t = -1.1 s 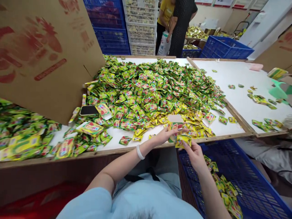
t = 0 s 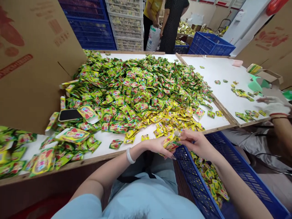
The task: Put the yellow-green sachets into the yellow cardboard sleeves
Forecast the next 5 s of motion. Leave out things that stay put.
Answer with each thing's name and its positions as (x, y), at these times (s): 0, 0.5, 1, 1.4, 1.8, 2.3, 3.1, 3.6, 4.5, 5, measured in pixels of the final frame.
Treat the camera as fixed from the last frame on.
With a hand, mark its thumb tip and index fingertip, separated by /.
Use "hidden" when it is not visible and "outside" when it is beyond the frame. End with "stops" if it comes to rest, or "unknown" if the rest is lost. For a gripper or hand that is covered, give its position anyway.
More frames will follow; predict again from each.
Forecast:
yellow cardboard sleeve: (171, 142) (182, 139) (236, 101) (236, 101) (236, 101) hidden hidden hidden hidden hidden
yellow cardboard sleeve: (199, 114) (199, 114) (198, 116) (153, 133) (153, 133) (153, 133) (153, 133) (153, 121) (142, 144) (151, 158)
bunch of yellow-green sachets: hidden hidden hidden hidden hidden (152, 129) (160, 161) (178, 149) hidden hidden
left hand: (177, 160)/(171, 153) (184, 154)/(184, 133) (148, 139)/(150, 131) (130, 133)/(132, 125) (125, 129)/(127, 124) (137, 130)/(139, 126) (140, 145)/(147, 140) (155, 131)/(154, 124) (149, 153)/(147, 134) (156, 175)/(152, 145)
right hand: (179, 140)/(180, 144) (194, 138)/(192, 139) (200, 116)/(202, 113) (160, 133)/(156, 127) (170, 122)/(166, 119) (159, 132)/(158, 135) (156, 163)/(157, 160) (177, 151)/(174, 146) (148, 143)/(143, 140) (151, 162)/(151, 168)

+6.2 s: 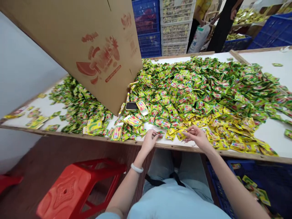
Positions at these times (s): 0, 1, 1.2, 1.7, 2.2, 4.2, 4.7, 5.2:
yellow cardboard sleeve: (133, 121) (128, 123) (136, 119) (160, 137) (170, 142) hidden hidden hidden
bunch of yellow-green sachets: (183, 133) (176, 134) (180, 138) (192, 128) (173, 134) hidden hidden hidden
left hand: (160, 135)/(158, 136) (137, 122)/(127, 122) (141, 120)/(127, 116) (166, 138)/(165, 135) (179, 156)/(174, 127) (164, 130)/(170, 123) (166, 132)/(168, 134) (171, 143)/(169, 140)
right hand: (183, 134)/(187, 133) (173, 139)/(175, 138) (178, 140)/(178, 141) (189, 133)/(188, 130) (177, 142)/(174, 143) (259, 113)/(255, 106) (178, 130)/(181, 134) (171, 138)/(171, 131)

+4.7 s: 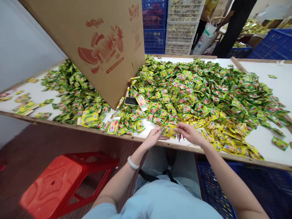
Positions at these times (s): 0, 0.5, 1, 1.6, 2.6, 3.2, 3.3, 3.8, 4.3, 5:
yellow cardboard sleeve: (113, 127) (113, 127) (114, 125) (159, 137) (167, 146) (168, 149) (169, 149) (178, 156) (284, 119) (284, 119)
bunch of yellow-green sachets: (170, 131) (168, 134) (181, 130) (174, 126) (173, 140) hidden hidden hidden hidden hidden
left hand: (164, 130)/(165, 132) (169, 141)/(166, 137) (120, 126)/(111, 124) (167, 145)/(164, 139) (177, 157)/(171, 154) (177, 158)/(174, 153) (178, 159)/(174, 154) (184, 165)/(185, 138) (147, 117)/(150, 115) (172, 127)/(174, 125)
right hand: (177, 129)/(179, 133) (169, 136)/(169, 129) (179, 132)/(181, 131) (175, 129)/(175, 126) (175, 144)/(170, 142) (176, 143)/(175, 146) (176, 145)/(175, 149) (185, 151)/(188, 155) (221, 125)/(216, 123) (182, 123)/(180, 123)

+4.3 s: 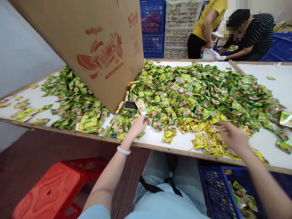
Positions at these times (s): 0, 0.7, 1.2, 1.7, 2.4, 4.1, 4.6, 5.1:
yellow cardboard sleeve: (141, 106) (141, 106) (141, 106) (140, 103) (133, 111) (225, 145) hidden hidden
yellow cardboard sleeve: hidden (129, 95) (129, 95) (129, 95) (129, 95) (129, 95) (125, 98) (124, 86)
bunch of yellow-green sachets: hidden (181, 126) (181, 124) (180, 131) (185, 140) hidden hidden hidden
left hand: (146, 121)/(149, 119) (172, 131)/(174, 128) (180, 124)/(178, 124) (147, 110)/(154, 107) (133, 115)/(134, 107) (192, 161)/(192, 136) (125, 102)/(121, 99) (125, 93)/(120, 91)
right hand: (221, 128)/(216, 125) (182, 126)/(179, 126) (185, 126)/(184, 127) (182, 137)/(182, 138) (187, 143)/(182, 139) (233, 146)/(226, 147) unknown

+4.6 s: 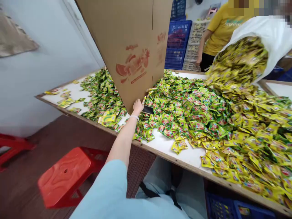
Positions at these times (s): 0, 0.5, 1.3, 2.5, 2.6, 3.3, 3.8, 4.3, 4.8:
yellow cardboard sleeve: (144, 101) (146, 91) hidden (160, 139) (160, 139) (160, 139) (165, 134) (178, 148) (183, 154)
bunch of yellow-green sachets: hidden hidden hidden (190, 136) (190, 138) (194, 139) (198, 142) hidden hidden
left hand: (143, 105)/(140, 102) (145, 97)/(141, 94) (178, 136)/(178, 129) (190, 140)/(190, 138) (190, 144)/(190, 138) (177, 138)/(178, 132) (169, 138)/(167, 131) (183, 162)/(183, 141) (188, 171)/(190, 145)

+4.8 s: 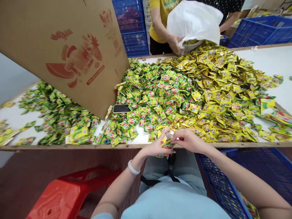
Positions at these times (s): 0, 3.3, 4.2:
left hand: (174, 154)/(172, 130) (159, 129)/(157, 122) (168, 116)/(163, 104)
right hand: (172, 141)/(174, 145) (264, 103)/(271, 102) (181, 107)/(189, 100)

